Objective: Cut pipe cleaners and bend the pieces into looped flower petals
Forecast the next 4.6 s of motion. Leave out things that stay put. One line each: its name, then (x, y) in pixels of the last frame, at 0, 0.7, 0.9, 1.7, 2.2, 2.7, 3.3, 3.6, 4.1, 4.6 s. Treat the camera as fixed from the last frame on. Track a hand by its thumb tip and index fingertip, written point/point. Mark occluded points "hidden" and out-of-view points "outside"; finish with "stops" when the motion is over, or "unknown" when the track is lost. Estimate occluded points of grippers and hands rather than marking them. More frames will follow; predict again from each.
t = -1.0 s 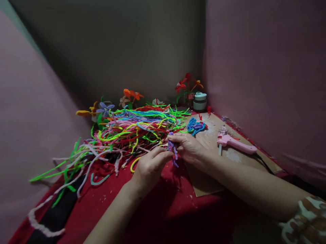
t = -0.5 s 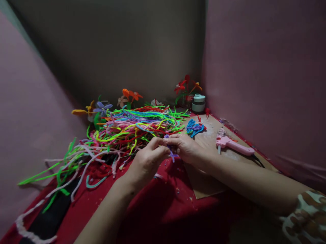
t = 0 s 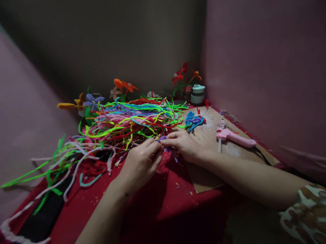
left hand: (161, 152)/(163, 154) (164, 154)/(166, 156) (163, 154)/(166, 156) (163, 155)/(165, 158) (168, 153)/(166, 144) (169, 150)/(164, 146) (171, 150)/(162, 151) (173, 152)/(165, 152) (168, 153)/(167, 148) (168, 157)/(166, 156)

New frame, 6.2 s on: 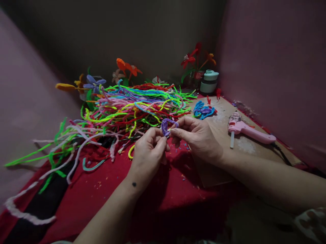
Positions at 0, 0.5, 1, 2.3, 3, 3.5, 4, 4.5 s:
purple pipe cleaner petal: (167, 126) (167, 128) (165, 129) (171, 133) (171, 135) (166, 135) stops
left hand: (169, 137)/(167, 139) (167, 141)/(168, 140) (166, 141)/(165, 140) (169, 140)/(168, 144) (168, 144)/(168, 147) (168, 134)/(165, 139) stops
right hand: (170, 131)/(175, 131) (173, 136)/(173, 138) (174, 137)/(173, 140) (168, 132)/(168, 137) (168, 137)/(167, 136) (164, 140)/(170, 141) (165, 143)/(168, 146) (171, 139)/(165, 136)

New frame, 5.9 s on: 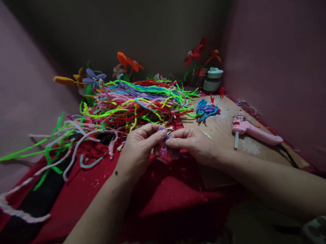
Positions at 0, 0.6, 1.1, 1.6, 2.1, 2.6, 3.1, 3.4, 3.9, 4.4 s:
purple pipe cleaner petal: (165, 137) (165, 141) (165, 142) (164, 140) (165, 140) (166, 140) (167, 144) (166, 144) (165, 141) (163, 138)
left hand: (167, 132)/(166, 135) (166, 132)/(163, 140) (162, 132)/(162, 137) (169, 139)/(166, 142) (170, 137)/(167, 137) (167, 136)/(166, 138) (164, 138)/(164, 140) (162, 138)/(163, 141) (163, 132)/(161, 134) (169, 136)/(162, 143)
right hand: (165, 143)/(169, 154) (165, 149)/(173, 158) (164, 148)/(172, 158) (166, 147)/(174, 157) (165, 144)/(168, 155) (166, 145)/(171, 156) (169, 145)/(181, 155) (167, 147)/(179, 158) (167, 148)/(169, 157) (168, 143)/(168, 146)

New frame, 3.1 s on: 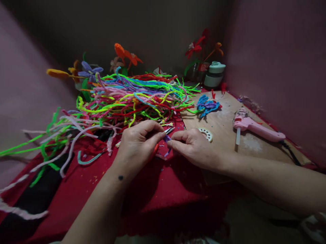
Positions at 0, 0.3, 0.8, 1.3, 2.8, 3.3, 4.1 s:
purple pipe cleaner petal: (167, 140) (166, 141) (164, 137) (163, 134) (162, 136) (161, 134) (164, 136)
left hand: (163, 134)/(164, 136) (162, 134)/(162, 138) (162, 128)/(160, 130) (169, 131)/(161, 139) (170, 142)/(169, 144) (169, 136)/(164, 141) (169, 132)/(166, 133)
right hand: (169, 141)/(182, 151) (167, 143)/(179, 154) (167, 144)/(169, 154) (168, 139)/(168, 142) (167, 144)/(169, 143) (164, 144)/(171, 149) (166, 146)/(174, 150)

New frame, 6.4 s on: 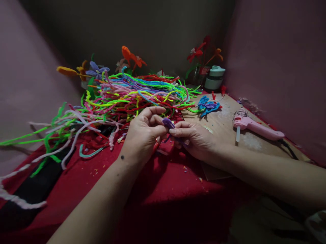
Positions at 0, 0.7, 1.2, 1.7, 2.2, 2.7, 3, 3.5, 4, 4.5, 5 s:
purple pipe cleaner petal: (169, 125) (165, 130) (169, 128) (169, 131) (170, 125) (172, 122) (174, 120) (179, 115) (179, 115) (180, 115) (177, 118)
left hand: (170, 131)/(165, 113) (167, 135)/(165, 122) (173, 123)/(170, 125) (170, 123)/(167, 125) (173, 127)/(172, 133) (170, 126)/(166, 129) (169, 131)/(169, 136) (178, 127)/(173, 133) (184, 135)/(178, 139) (176, 130)/(166, 138) (175, 126)/(172, 135)
right hand: (170, 133)/(176, 133) (167, 137)/(173, 136) (167, 137)/(173, 137) (166, 138)/(176, 136) (168, 140)/(176, 139) (170, 131)/(177, 134) (169, 126)/(179, 132) (174, 119)/(179, 121) (173, 121)/(179, 127) (176, 119)/(180, 121) (174, 120)/(175, 127)

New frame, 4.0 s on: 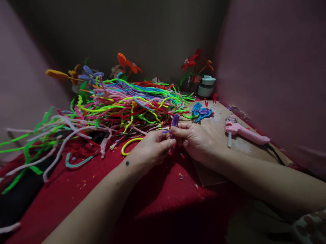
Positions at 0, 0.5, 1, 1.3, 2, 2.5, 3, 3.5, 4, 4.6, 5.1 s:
left hand: (179, 141)/(174, 145) (172, 136)/(162, 145) (170, 133)/(168, 141) (167, 134)/(164, 143) (169, 135)/(168, 135) (167, 132)/(168, 132) (169, 131)/(167, 135) (168, 136)/(167, 140) (164, 126)/(168, 139) (167, 135)/(164, 147) (164, 138)/(164, 140)

